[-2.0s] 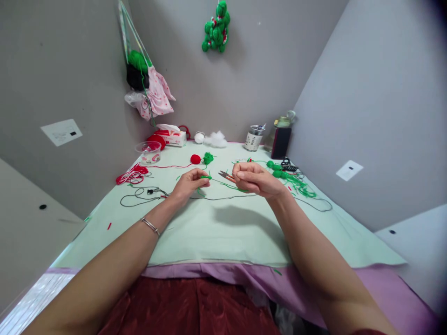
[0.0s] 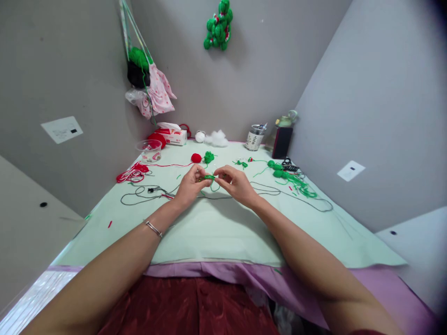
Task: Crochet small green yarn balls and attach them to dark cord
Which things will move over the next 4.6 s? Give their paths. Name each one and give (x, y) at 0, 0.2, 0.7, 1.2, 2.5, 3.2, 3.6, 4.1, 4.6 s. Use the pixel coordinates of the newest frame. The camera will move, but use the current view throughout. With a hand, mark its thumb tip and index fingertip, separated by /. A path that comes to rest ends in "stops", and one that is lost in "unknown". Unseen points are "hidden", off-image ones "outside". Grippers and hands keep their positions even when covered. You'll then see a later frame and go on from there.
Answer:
left hand: (214, 181)/(204, 176) (214, 181)/(207, 179) (215, 182)/(210, 179) (214, 178)/(210, 178) (215, 182)/(215, 179) (216, 182)/(215, 180) (216, 184)/(217, 182) (216, 183)/(216, 181) (218, 186)/(215, 187)
right hand: (215, 179)/(214, 178) (215, 181)/(213, 180) (214, 181)/(212, 180) (214, 178)/(216, 176) (226, 173)/(221, 175) (225, 174)/(220, 177) (223, 177)/(218, 181) (222, 177)/(216, 179) (216, 182)/(214, 186)

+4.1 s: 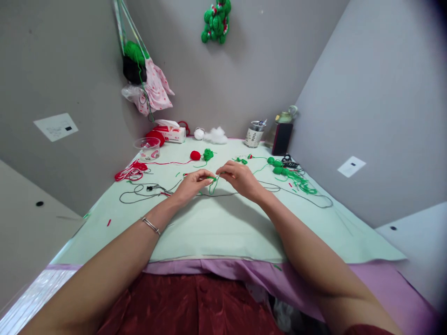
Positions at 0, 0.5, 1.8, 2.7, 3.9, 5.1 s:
metal yarn needle: (216, 175) hidden (223, 174) (221, 180) (255, 142) (219, 183)
right hand: (221, 174)/(215, 176) (215, 179)/(213, 183) (225, 173)/(223, 175) (222, 179)/(221, 181) (258, 138)/(256, 144) (221, 182)/(219, 185)

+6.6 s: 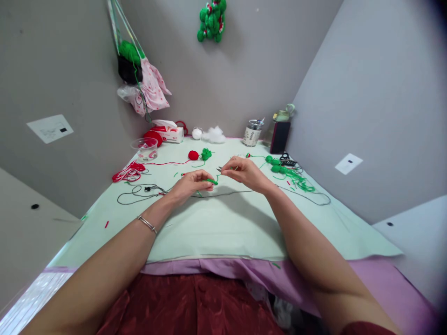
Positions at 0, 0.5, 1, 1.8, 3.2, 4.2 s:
right hand: (223, 171)/(224, 174) (221, 178)/(220, 181) (219, 180)/(217, 183) (214, 178)/(212, 182) (221, 177)/(218, 180) (219, 179)/(216, 181)

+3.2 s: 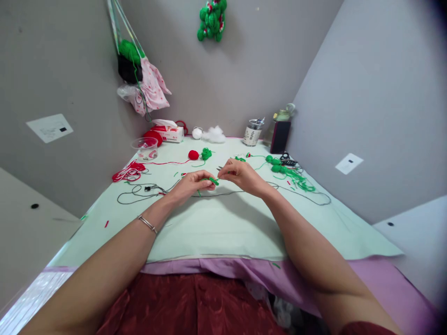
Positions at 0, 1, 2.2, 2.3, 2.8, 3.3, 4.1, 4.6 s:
metal yarn needle: (218, 177) (216, 179) (246, 144) (229, 163) (218, 177) (218, 178) (226, 166) (233, 156)
right hand: (220, 176)/(218, 179) (218, 178)/(216, 181) (246, 145)/(246, 148) (232, 160)/(232, 161) (221, 176)/(219, 180) (221, 177)/(219, 180) (216, 179)/(209, 177) (231, 154)/(230, 159)

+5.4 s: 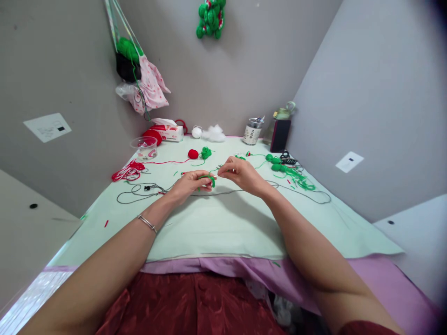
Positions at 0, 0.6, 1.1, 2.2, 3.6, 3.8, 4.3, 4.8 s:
metal yarn needle: (217, 175) (216, 176) (217, 175) hidden (235, 152) (218, 170) (218, 174) (215, 174)
right hand: (221, 174)/(218, 177) (220, 176)/(217, 179) (222, 175)/(219, 178) (218, 178)/(215, 178) (236, 151)/(237, 154) (221, 170)/(221, 172) (222, 173)/(220, 176) (218, 175)/(216, 175)

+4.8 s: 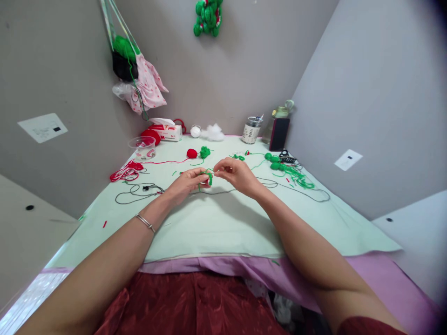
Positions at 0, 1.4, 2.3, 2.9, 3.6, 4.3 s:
small green crochet piece: (210, 179) (203, 181) (202, 179) (202, 176) (203, 177) (183, 173)
orange thread snips: (230, 172) (230, 172) (230, 161) (215, 175) (210, 175) hidden
metal yarn needle: (214, 173) (241, 141) hidden hidden hidden hidden
left hand: (211, 176)/(212, 177) (207, 179)/(204, 180) (203, 175)/(205, 170) (203, 174)/(203, 168) (205, 174)/(204, 169) (183, 166)/(185, 160)
right hand: (216, 174)/(214, 174) (235, 146)/(237, 151) (236, 163)/(231, 166) (213, 173)/(217, 185) (210, 172)/(213, 183) (222, 167)/(219, 168)

